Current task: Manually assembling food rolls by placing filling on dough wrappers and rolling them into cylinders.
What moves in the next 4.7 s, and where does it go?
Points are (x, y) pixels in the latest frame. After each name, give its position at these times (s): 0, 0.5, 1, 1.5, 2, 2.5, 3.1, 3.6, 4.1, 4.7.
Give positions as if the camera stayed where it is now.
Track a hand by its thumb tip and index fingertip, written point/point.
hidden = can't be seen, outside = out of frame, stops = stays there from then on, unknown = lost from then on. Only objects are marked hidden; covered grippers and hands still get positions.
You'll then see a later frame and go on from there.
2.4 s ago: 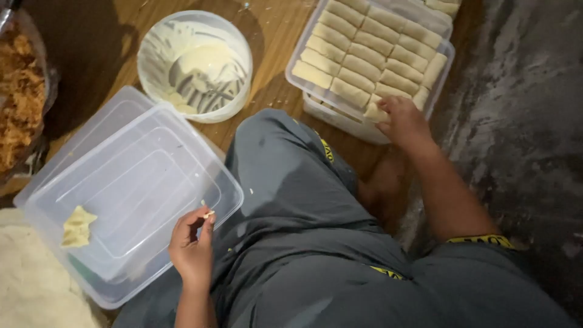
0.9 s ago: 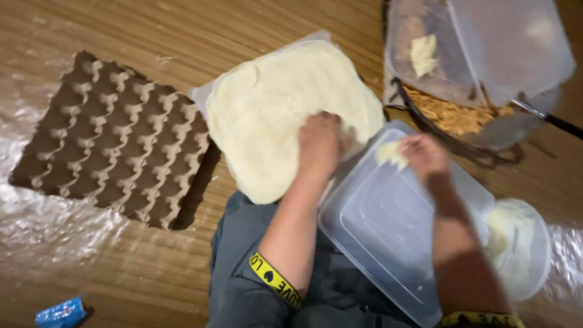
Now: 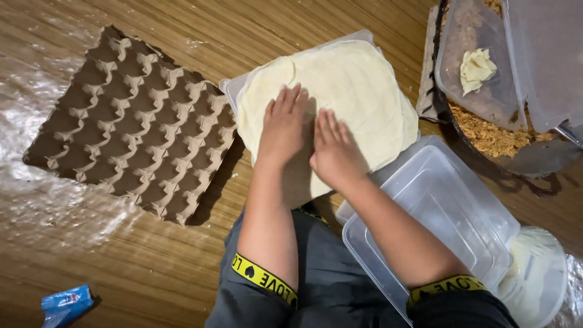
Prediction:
round dough wrapper: (305, 150) (314, 151) (309, 166) (301, 175) (287, 207) (365, 319) (470, 280) (410, 271) (412, 266) (412, 266)
left hand: (297, 127)/(305, 96) (306, 126)/(312, 113) (299, 138)/(299, 134) (295, 157)/(292, 149) (277, 240)/(275, 237) outside (477, 314)/(478, 311) (400, 314)/(405, 300) (470, 238)/(483, 233) (446, 200)/(452, 196)
right hand: (317, 154)/(317, 121) (325, 136)/(324, 126) (331, 149)/(334, 146) (328, 170)/(331, 166) (306, 250)/(305, 241) outside outside outside/(403, 322) (503, 187)/(507, 185) (503, 169)/(504, 159)

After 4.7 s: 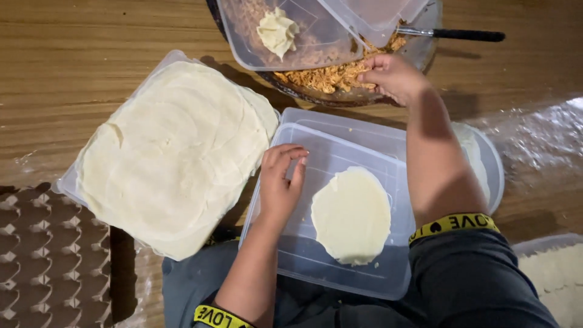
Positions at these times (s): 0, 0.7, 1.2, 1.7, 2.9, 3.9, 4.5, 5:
round dough wrapper: (352, 216) (352, 216) (352, 216) (352, 216) (352, 216) (352, 216) (352, 216) (343, 226)
portion of shredded orange filling: (366, 77) (357, 232) (362, 233) (350, 239) stops
metal spoon: (432, 187) (432, 187) (432, 187) hidden (455, 196) (447, 225) (448, 193) (461, 245)
left hand: (305, 163)/(306, 156) (348, 235)/(348, 233) (372, 250)/(367, 232) (353, 222)/(349, 214) (330, 192)/(333, 186) (324, 211)/(325, 206) (322, 278)/(325, 274) (324, 265)/(324, 257)
right hand: (362, 81)/(360, 69) (376, 245)/(373, 225) (375, 247)/(381, 233) (417, 207)/(428, 195) (463, 205)/(460, 208) (451, 260)/(441, 256) (459, 210)/(455, 207) (368, 274)/(367, 270)

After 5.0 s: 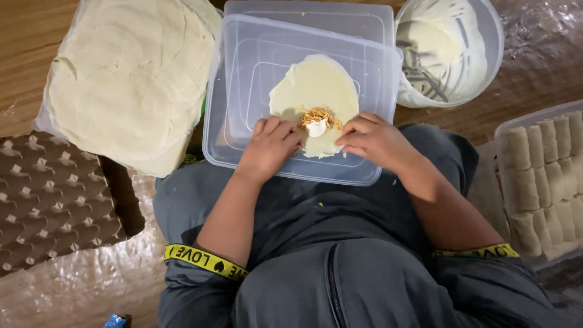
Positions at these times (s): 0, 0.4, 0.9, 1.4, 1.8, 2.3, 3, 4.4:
round dough wrapper: (315, 107) (316, 102) (319, 99) (319, 97) (324, 99) (321, 99) (320, 97) (331, 75)
left hand: (300, 148)/(299, 140) (297, 118)/(291, 109) (289, 142)/(280, 127) (300, 132)/(302, 121) (321, 144)/(321, 119) (312, 140)/(318, 119) (313, 112)/(304, 92) (318, 90)/(320, 66)
right hand: (343, 148)/(341, 143) (345, 110)/(345, 110) (309, 131)/(303, 120) (360, 130)/(359, 119) (341, 122)/(339, 122) (324, 137)/(324, 114) (330, 114)/(325, 103) (336, 89)/(330, 57)

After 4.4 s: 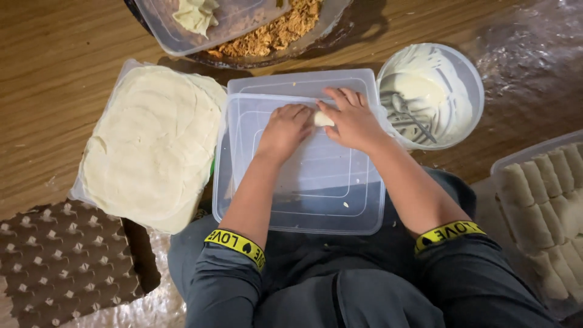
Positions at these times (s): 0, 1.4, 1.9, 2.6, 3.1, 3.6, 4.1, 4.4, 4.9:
round dough wrapper: (322, 118) outside (564, 251) hidden hidden hidden hidden hidden hidden
left hand: (312, 132)/(311, 112) (402, 213)/(405, 214) (362, 189)/(370, 190) (158, 144)/(145, 140) (123, 178)/(95, 183) (130, 167)/(126, 155) (117, 175)/(116, 177) (119, 187)/(107, 184) (135, 192)/(123, 191)
right hand: (327, 129)/(319, 105) (560, 246)/outside (558, 262)/(575, 248) (525, 179)/(544, 156) (155, 146)/(133, 124) (127, 153)/(120, 142) (110, 169)/(105, 164) (114, 169)/(115, 163) (131, 179)/(133, 180)

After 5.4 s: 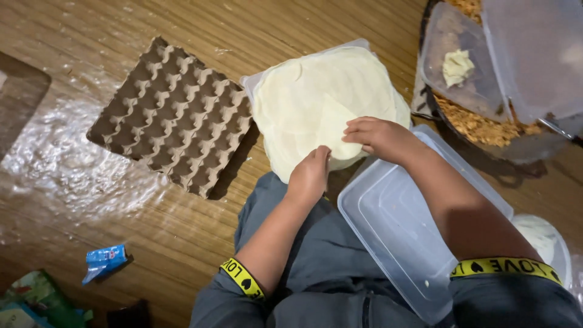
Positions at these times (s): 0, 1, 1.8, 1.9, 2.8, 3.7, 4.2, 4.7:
round dough wrapper: (339, 135) (448, 300) (438, 239) (435, 232) stops
portion of shredded orange filling: hidden hidden hidden hidden (488, 148) (440, 240) stops
left hand: (326, 163)/(328, 154) (492, 297)/(467, 300) (414, 288)/(419, 259) (436, 267)/(438, 242) (454, 181)/(456, 175) (433, 228)/(434, 221) (433, 246)/(435, 234) (436, 243)/(436, 235)
right hand: (362, 147)/(347, 140) (522, 313)/(508, 309) (460, 304)/(457, 298) (486, 280)/(486, 277) (480, 151)/(491, 147) (441, 244)/(448, 234) (448, 254)/(451, 244) (453, 249)/(455, 250)

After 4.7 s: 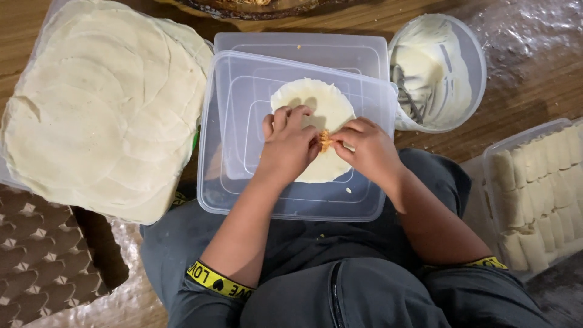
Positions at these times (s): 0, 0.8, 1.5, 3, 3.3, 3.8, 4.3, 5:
round dough wrapper: (314, 130) (314, 130) (314, 130) (314, 130) (314, 130) (301, 121) (302, 118) (307, 120)
metal spoon: (404, 94) (404, 94) (408, 94) (383, 127) (408, 92) (404, 106) stops
left hand: (318, 149)/(311, 141) (312, 162)/(309, 144) (303, 145)/(309, 128) (288, 142)/(291, 131) (291, 193)/(290, 181) (291, 157)/(288, 156) (280, 152)/(270, 143) (301, 163)/(303, 156)
right hand: (335, 141)/(336, 140) (362, 134)/(356, 125) (423, 98)/(421, 96) (396, 149)/(393, 143) (413, 101)/(410, 99) (332, 156)/(331, 147) (291, 157)/(289, 140) (347, 143)/(345, 138)

